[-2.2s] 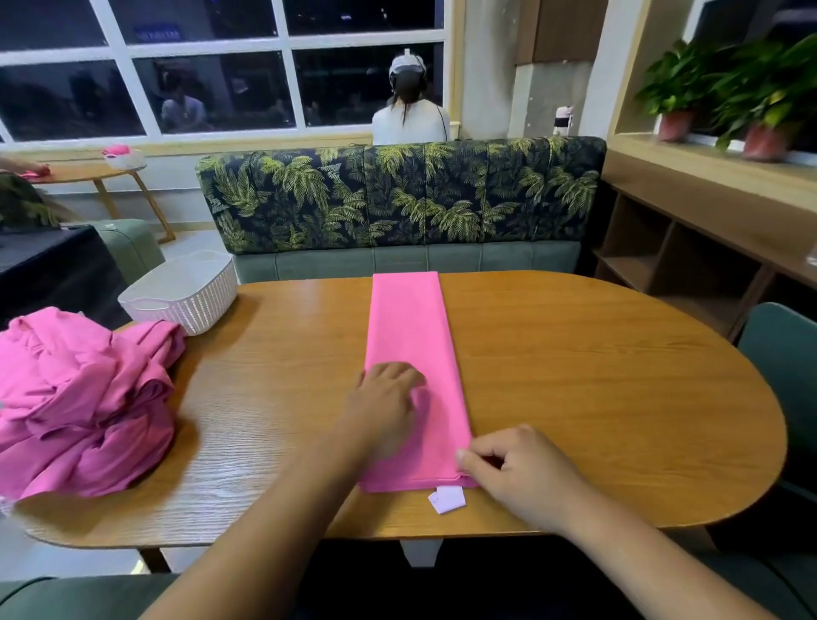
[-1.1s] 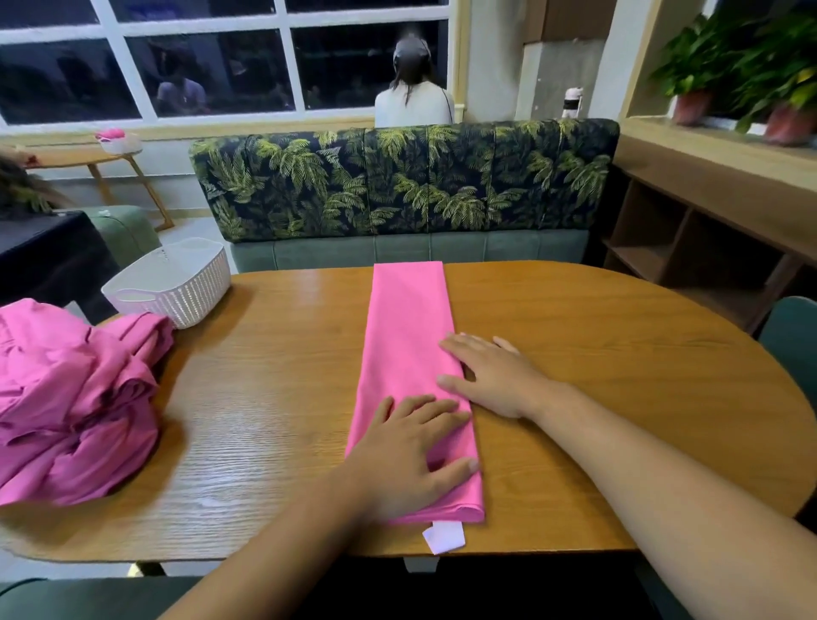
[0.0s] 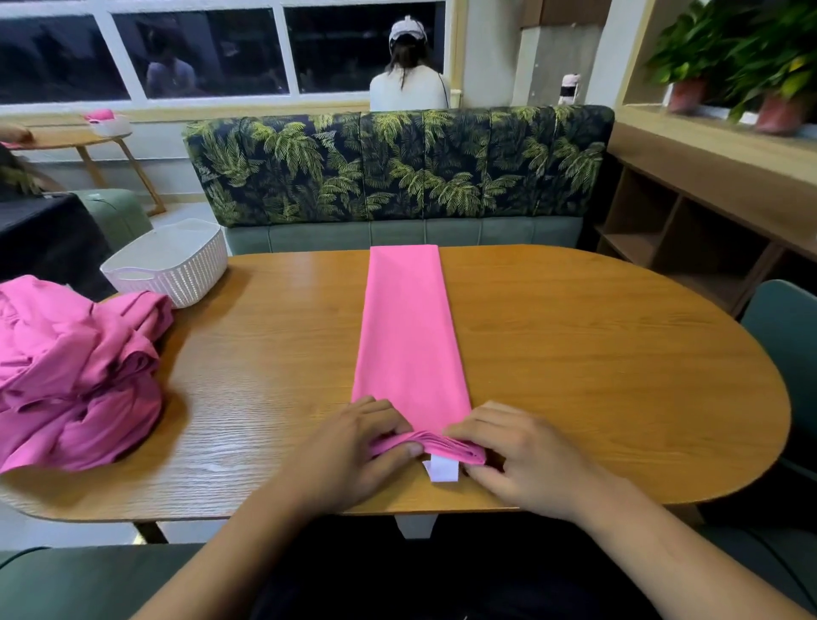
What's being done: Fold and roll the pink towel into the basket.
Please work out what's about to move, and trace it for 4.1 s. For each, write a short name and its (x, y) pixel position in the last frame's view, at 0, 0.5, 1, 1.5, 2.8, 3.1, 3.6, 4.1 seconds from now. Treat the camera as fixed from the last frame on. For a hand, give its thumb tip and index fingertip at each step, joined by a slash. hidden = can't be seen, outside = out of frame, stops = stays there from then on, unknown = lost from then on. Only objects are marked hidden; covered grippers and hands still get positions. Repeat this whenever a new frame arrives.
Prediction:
pink towel: (410, 352) (417, 349) (418, 353) (417, 346) (417, 338) stops
left hand: (424, 445)/(414, 443) (379, 453)/(384, 437) (376, 430)/(384, 417) (406, 442)/(402, 437) (399, 418)/(397, 407) (394, 401)/(392, 405) (396, 408)/(407, 395) (388, 390)/(393, 392)
right hand: (461, 459)/(441, 429) (473, 431)/(468, 423) (475, 421)/(483, 407) (456, 436)/(452, 429) (461, 415)/(452, 400) (464, 401)/(464, 407) (462, 409)/(462, 394) (463, 388)/(472, 392)

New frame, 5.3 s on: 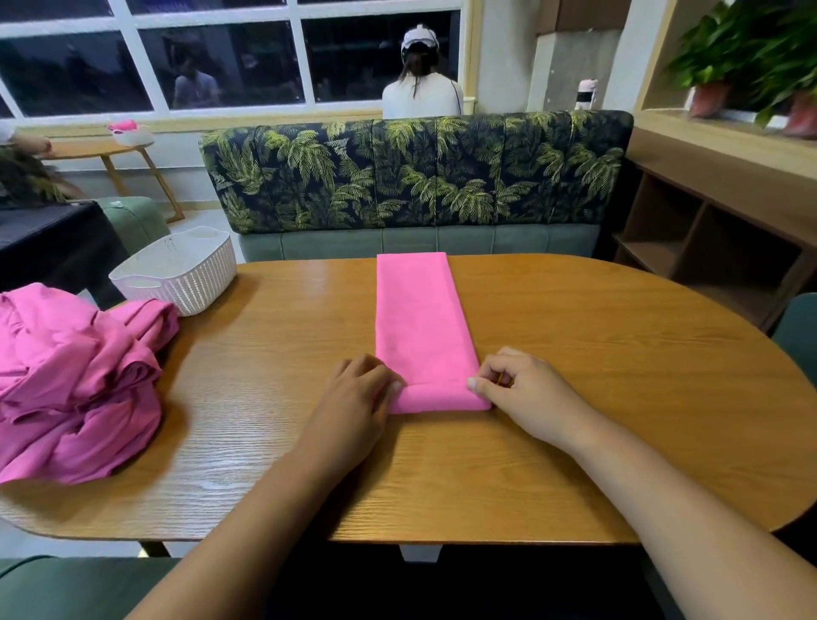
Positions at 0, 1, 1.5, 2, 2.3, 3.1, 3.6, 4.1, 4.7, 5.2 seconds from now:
pink towel: (424, 340) (425, 330) (428, 334) (432, 330) (431, 328) (435, 324) (432, 318) (432, 320) (431, 315) (431, 325)
left hand: (395, 387)/(400, 392) (397, 397)/(393, 367) (395, 372)/(396, 378) (395, 400)/(408, 367) (398, 383)/(395, 360) (401, 397)/(414, 370) (397, 371)/(400, 349) (392, 364)/(404, 359) (403, 383)/(407, 343) (400, 365)/(398, 359)
right hand: (469, 383)/(484, 395) (464, 393)/(466, 366) (471, 371)/(481, 386) (480, 393)/(477, 365) (478, 380)/(481, 355) (484, 359)/(487, 354) (476, 362)/(481, 341) (476, 340)/(490, 365) (469, 365)/(471, 333) (478, 354)/(477, 344)

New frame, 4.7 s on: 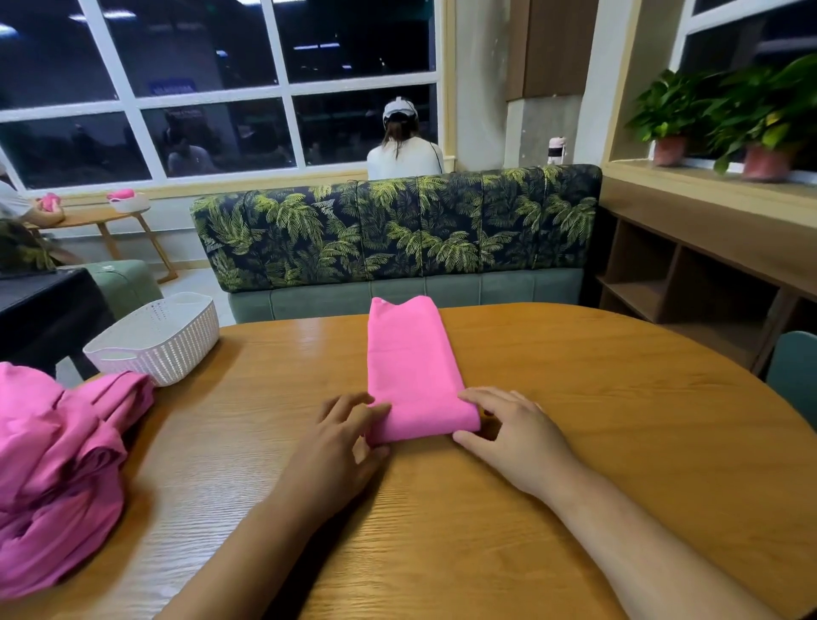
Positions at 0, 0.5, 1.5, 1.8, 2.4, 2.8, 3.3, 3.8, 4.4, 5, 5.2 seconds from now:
pink towel: (414, 377) (414, 389) (412, 384) (419, 383) (417, 392) (417, 392) (416, 387) (422, 393) (421, 403) stops
left hand: (387, 453)/(390, 408) (382, 435)/(380, 428) (385, 453)/(390, 418) (379, 433)/(380, 404) (371, 406)/(374, 438) (375, 421)/(389, 416) (389, 446)/(393, 403) (381, 420)/(385, 406) (368, 426)/(384, 419) (389, 441)/(384, 398) (389, 432)/(383, 400)
right hand: (456, 430)/(457, 394) (465, 418)/(463, 406) (462, 431)/(460, 390) (457, 422)/(464, 388) (465, 398)/(472, 410) (464, 395)/(476, 418) (464, 406)/(471, 380) (462, 411)/(463, 383) (464, 391)/(474, 413) (461, 401)/(462, 374) (463, 396)/(465, 379)

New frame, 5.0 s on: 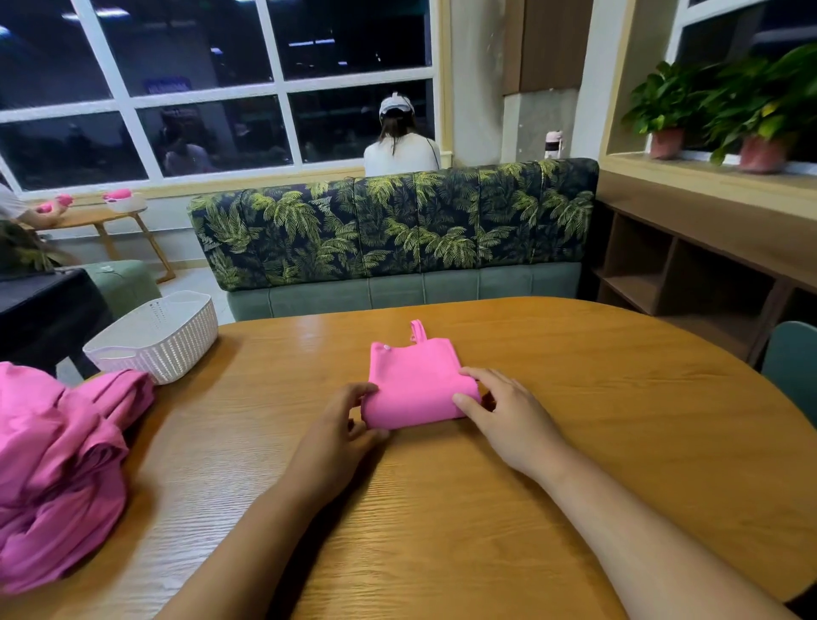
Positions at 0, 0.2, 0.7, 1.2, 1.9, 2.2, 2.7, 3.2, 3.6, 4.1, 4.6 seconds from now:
pink towel: (417, 389) (420, 393) (432, 403) (430, 391) (431, 376) (428, 366) (431, 355) (421, 330) (411, 307) (400, 296) (392, 295)
left hand: (387, 434)/(381, 392) (387, 425)/(381, 394) (386, 389)/(389, 417) (382, 380)/(384, 372) (414, 360)/(413, 362) (409, 333)/(404, 360) (438, 376)/(418, 339) (402, 364)/(413, 334) (410, 337)/(406, 300) (401, 329)/(397, 278) (392, 336)/(393, 280)
right hand: (458, 393)/(459, 368) (460, 388)/(462, 372) (479, 375)/(480, 403) (478, 374)/(470, 375) (460, 357)/(455, 358) (457, 343)/(454, 355) (444, 325)/(448, 347) (425, 344)/(431, 309) (410, 305)/(427, 302) (418, 294)/(431, 299) (421, 289)/(417, 293)

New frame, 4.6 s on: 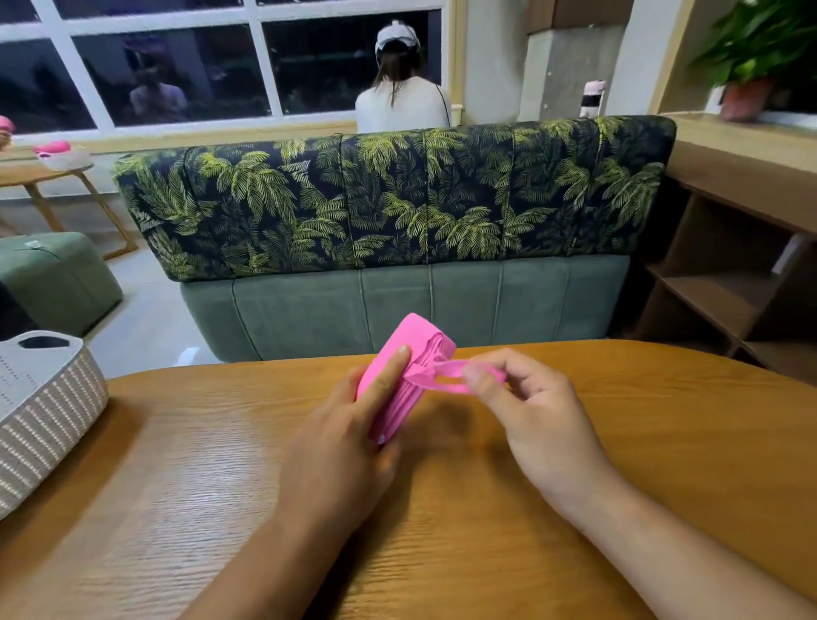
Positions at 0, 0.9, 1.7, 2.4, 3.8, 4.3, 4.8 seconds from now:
pink towel: (406, 376) (428, 386) (452, 459) (436, 399) (422, 425) (124, 433) outside
left hand: (405, 443)/(410, 345) (456, 432)/(401, 338) (398, 383)/(412, 407) (363, 368)/(414, 397) (308, 401)/(359, 415) outside outside
right hand: (466, 370)/(458, 379) (453, 418)/(436, 419) (460, 436)/(450, 436) (429, 451)/(444, 360) (470, 375)/(443, 400) outside/(15, 431) outside

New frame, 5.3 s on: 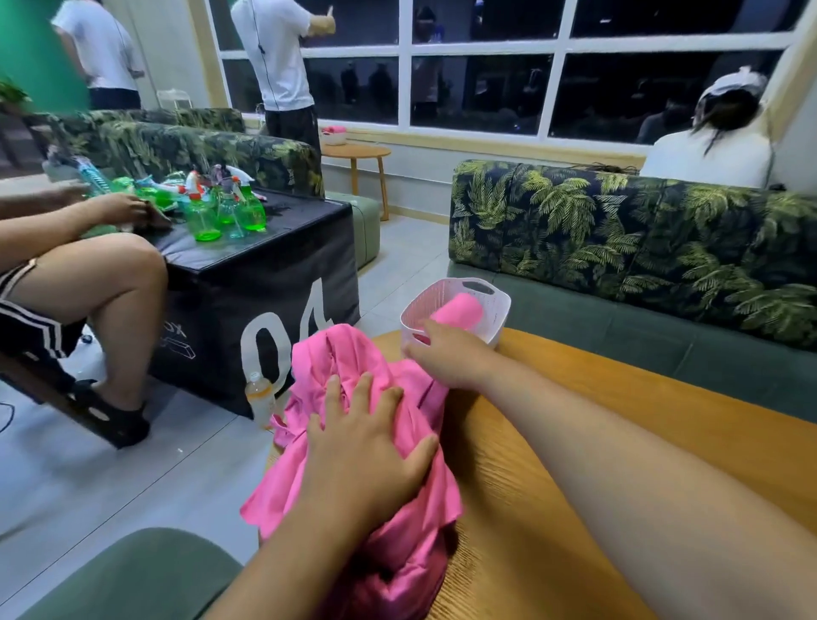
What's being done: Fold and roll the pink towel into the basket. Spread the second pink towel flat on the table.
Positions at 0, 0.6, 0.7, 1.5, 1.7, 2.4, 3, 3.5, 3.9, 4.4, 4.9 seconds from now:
pink towel: (370, 441) (370, 441) (370, 448) (441, 430) (561, 455) (782, 580) outside outside outside outside outside
left hand: (434, 436)/(399, 382) (434, 432)/(399, 380) (424, 411)/(397, 380) (514, 417)/(492, 342) (762, 546)/(719, 437) (764, 610)/(734, 613) outside outside outside outside (761, 613)/(723, 562)
right hand: (406, 344)/(419, 325) (406, 348)/(412, 325) (398, 344)/(394, 329) (513, 389)/(481, 365) (752, 494)/(697, 453) outside outside outside outside outside outside

